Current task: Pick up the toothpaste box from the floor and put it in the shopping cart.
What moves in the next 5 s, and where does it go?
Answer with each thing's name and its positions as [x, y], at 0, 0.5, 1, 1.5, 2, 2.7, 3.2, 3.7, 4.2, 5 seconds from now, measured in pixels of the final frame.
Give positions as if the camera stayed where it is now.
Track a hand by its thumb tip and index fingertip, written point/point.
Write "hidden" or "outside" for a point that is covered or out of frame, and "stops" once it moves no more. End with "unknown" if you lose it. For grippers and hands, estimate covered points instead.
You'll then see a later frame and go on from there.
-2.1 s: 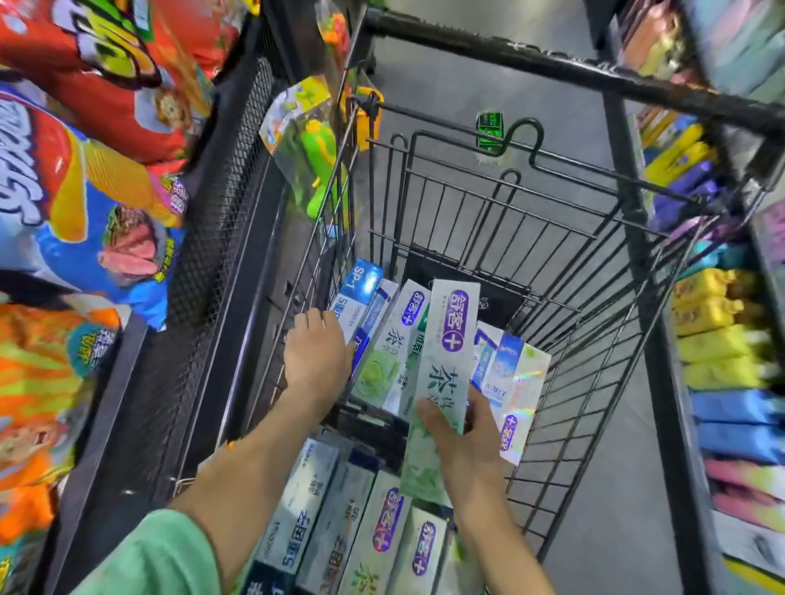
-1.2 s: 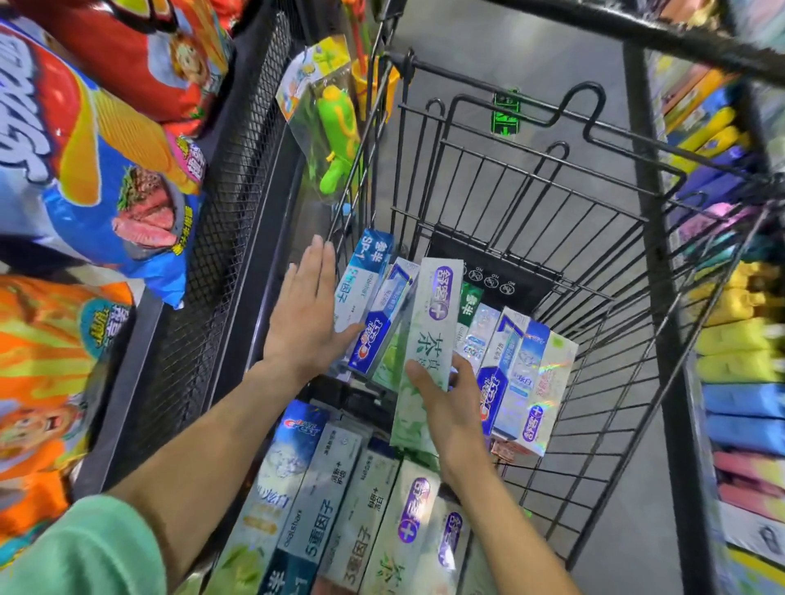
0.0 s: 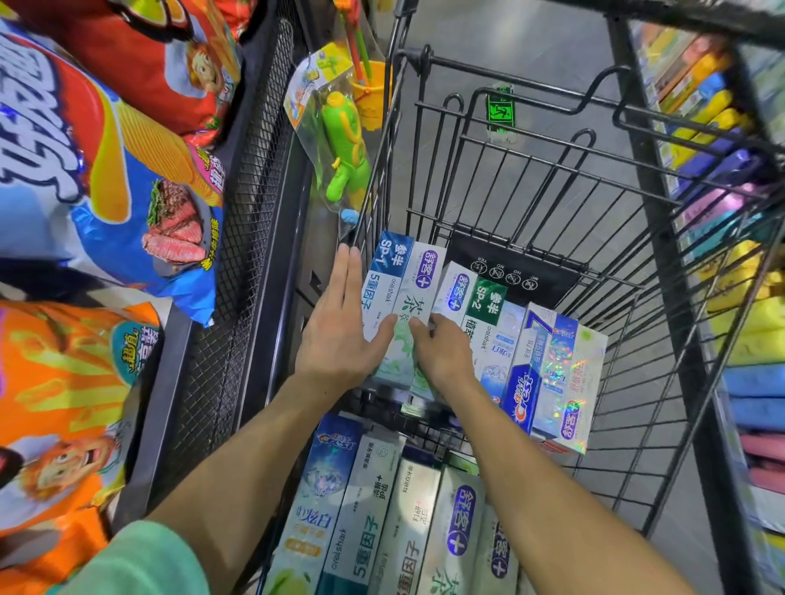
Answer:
left hand: [392, 313]/[350, 247] [446, 335]/[426, 266] outside unknown
right hand: [413, 317]/[418, 325] [514, 372]/[544, 337] unknown

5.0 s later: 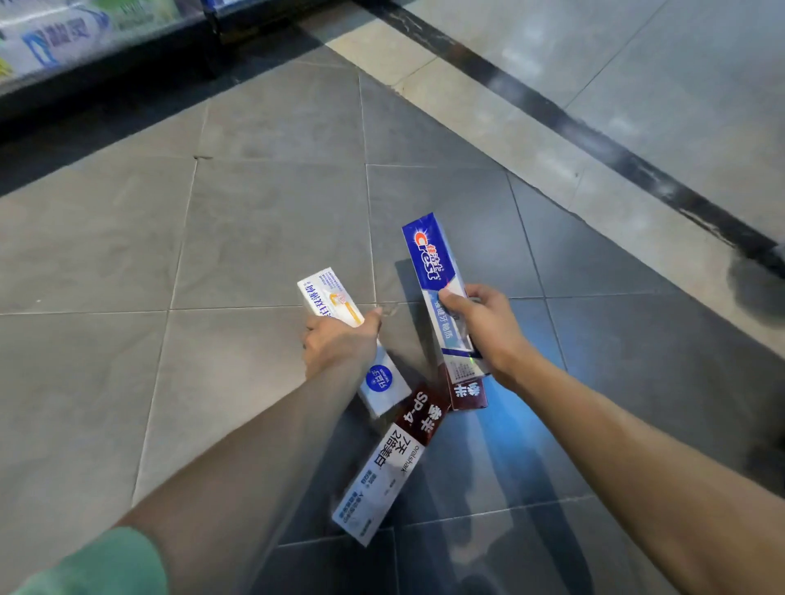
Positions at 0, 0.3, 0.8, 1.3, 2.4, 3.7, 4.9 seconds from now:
white toothpaste box with round blue logo: [353, 341] [354, 339] [368, 284] [323, 90] hidden hidden hidden
blue Crest toothpaste box: [443, 298] [454, 314] [458, 284] [446, 80] hidden hidden hidden
left hand: [376, 308]/[322, 326] [380, 319]/[334, 321] [382, 256]/[370, 280] [373, 43]/[322, 83] unknown
right hand: [440, 288]/[450, 295] [452, 301]/[462, 310] [452, 276]/[460, 292] [429, 73]/[430, 120] unknown

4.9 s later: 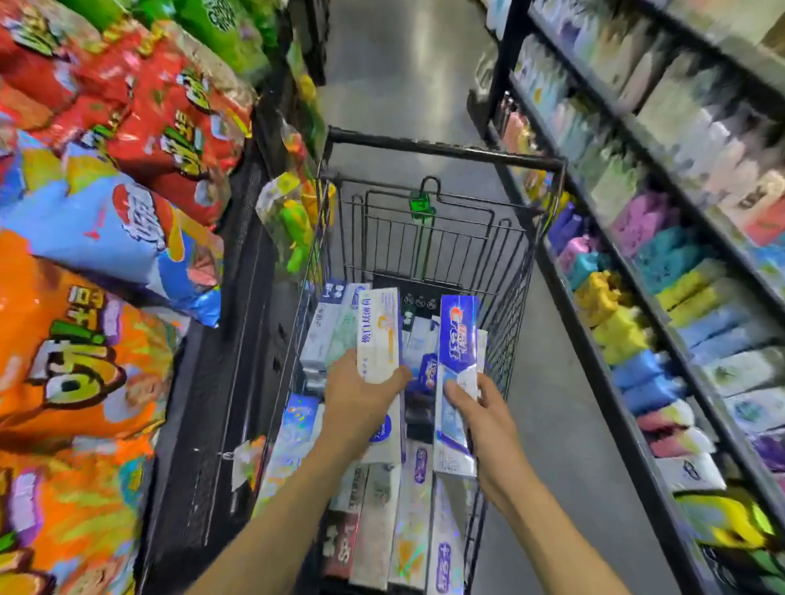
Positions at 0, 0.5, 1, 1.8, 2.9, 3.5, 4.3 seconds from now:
white toothpaste box with round blue logo: [380, 374] [376, 322] [373, 329] [376, 329] [376, 329] hidden hidden
blue Crest toothpaste box: [457, 384] [425, 335] [415, 330] [395, 331] [439, 380] hidden hidden
left hand: [409, 367]/[387, 361] [394, 329]/[366, 327] [391, 326]/[359, 308] [367, 331]/[360, 306] outside unknown
right hand: [443, 384]/[449, 371] [424, 341]/[439, 342] [412, 337]/[423, 339] [396, 340]/[397, 345] outside unknown

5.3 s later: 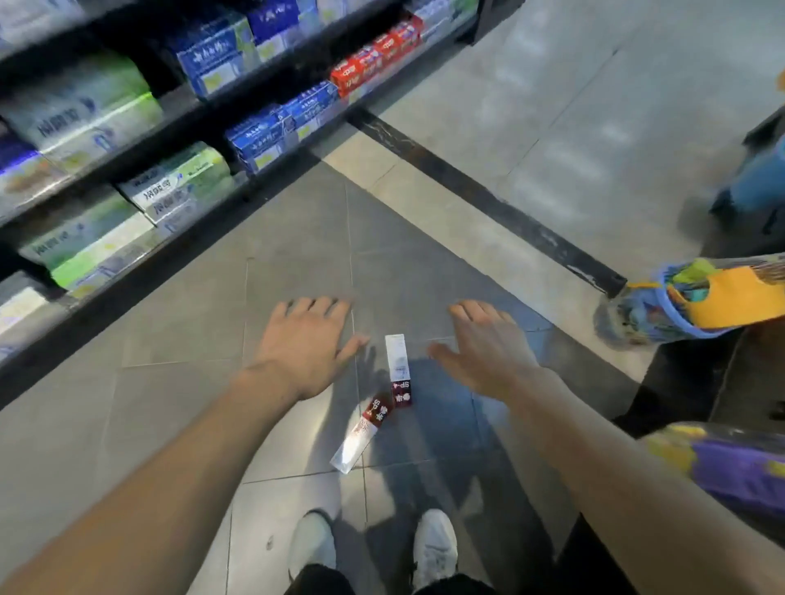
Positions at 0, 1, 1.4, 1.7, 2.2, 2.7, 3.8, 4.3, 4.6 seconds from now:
maroon and white SP-4 toothpaste box: [361, 434] [364, 433] [353, 405] [336, 371] outside hidden hidden hidden hidden
maroon and white SP-4 toothpaste box: [399, 369] [399, 372] [402, 378] [388, 370] [179, 233] hidden hidden hidden hidden
left hand: [363, 332]/[349, 299] [379, 431]/[357, 408] [365, 399]/[347, 397] [346, 360]/[333, 365] [5, 231]/[12, 272] unknown
right hand: [429, 341]/[450, 312] [388, 378]/[407, 370] [393, 381]/[410, 376] [372, 379]/[389, 356] [52, 291]/[168, 185] unknown

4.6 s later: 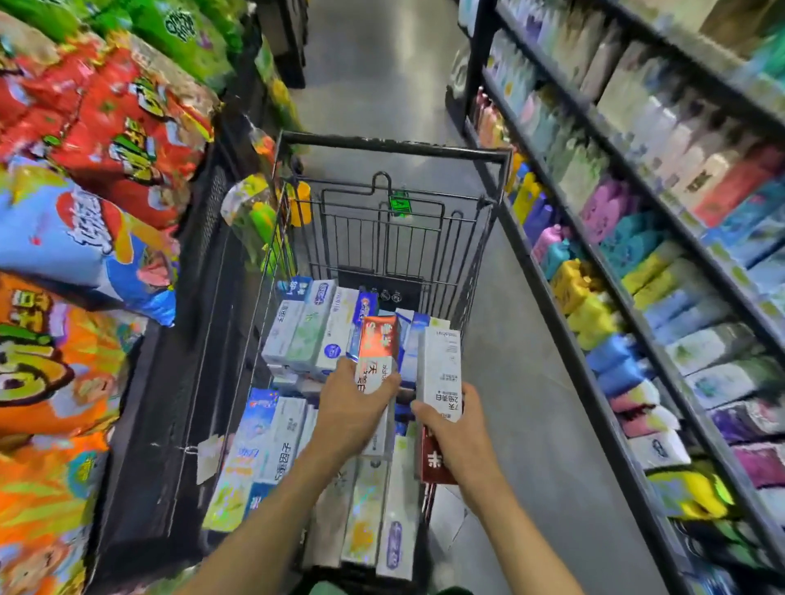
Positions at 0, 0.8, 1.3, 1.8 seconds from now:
maroon and white SP-4 toothpaste box: [377, 383] [380, 335] [381, 338] [378, 332]
maroon and white SP-4 toothpaste box: [439, 404] [421, 346] [414, 346] [403, 342]
left hand: [394, 378]/[373, 377] [395, 327]/[366, 320] [380, 332]/[361, 322] [375, 323]/[370, 308]
right hand: [413, 408]/[436, 386] [403, 347]/[420, 338] [398, 345]/[422, 340] [394, 335]/[416, 333]

